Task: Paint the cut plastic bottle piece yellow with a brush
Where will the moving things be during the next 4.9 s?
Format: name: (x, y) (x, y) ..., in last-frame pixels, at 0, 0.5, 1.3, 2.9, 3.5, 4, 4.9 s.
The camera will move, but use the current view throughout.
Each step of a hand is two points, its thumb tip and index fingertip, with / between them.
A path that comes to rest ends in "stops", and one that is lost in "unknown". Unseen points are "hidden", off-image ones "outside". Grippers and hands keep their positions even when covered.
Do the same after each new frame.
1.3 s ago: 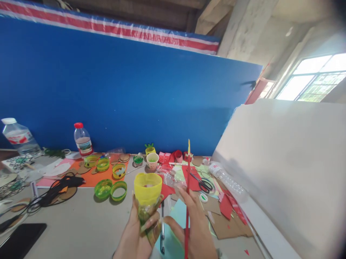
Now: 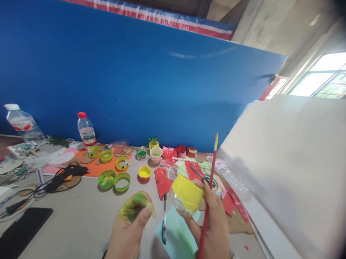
yellow-painted cut plastic bottle piece: (186, 196) (183, 195) (184, 195) (199, 199) (195, 202) (171, 231) (148, 197)
red paintbrush with yellow tip: (208, 198) (205, 199) (206, 200) (224, 200) (220, 201) (192, 202) (215, 194)
left hand: (153, 202)/(149, 211) (155, 201)/(150, 207) (142, 194)/(167, 207) (120, 217)/(147, 242) (155, 226)/(154, 198) outside/(151, 192) (144, 206)/(135, 185)
right hand: (188, 204)/(203, 182) (186, 204)/(200, 182) (186, 205)/(201, 184) (196, 209)/(216, 187) (194, 211)/(213, 188) (181, 256)/(183, 198) (221, 188)/(205, 179)

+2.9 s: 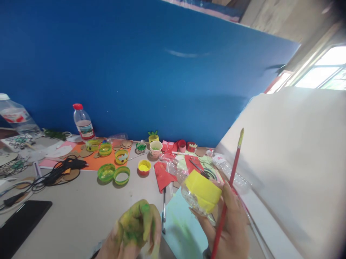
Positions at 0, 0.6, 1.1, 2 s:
yellow-painted cut plastic bottle piece: (201, 194) (197, 196) (173, 226) (148, 191)
red paintbrush with yellow tip: (228, 196) (223, 196) (195, 197) (218, 189)
left hand: (119, 215)/(149, 239) (157, 222)/(155, 193) (156, 256)/(152, 187) (144, 199)/(135, 179)
right hand: (198, 203)/(220, 182) (196, 205)/(217, 183) (183, 251)/(185, 193) (225, 183)/(208, 174)

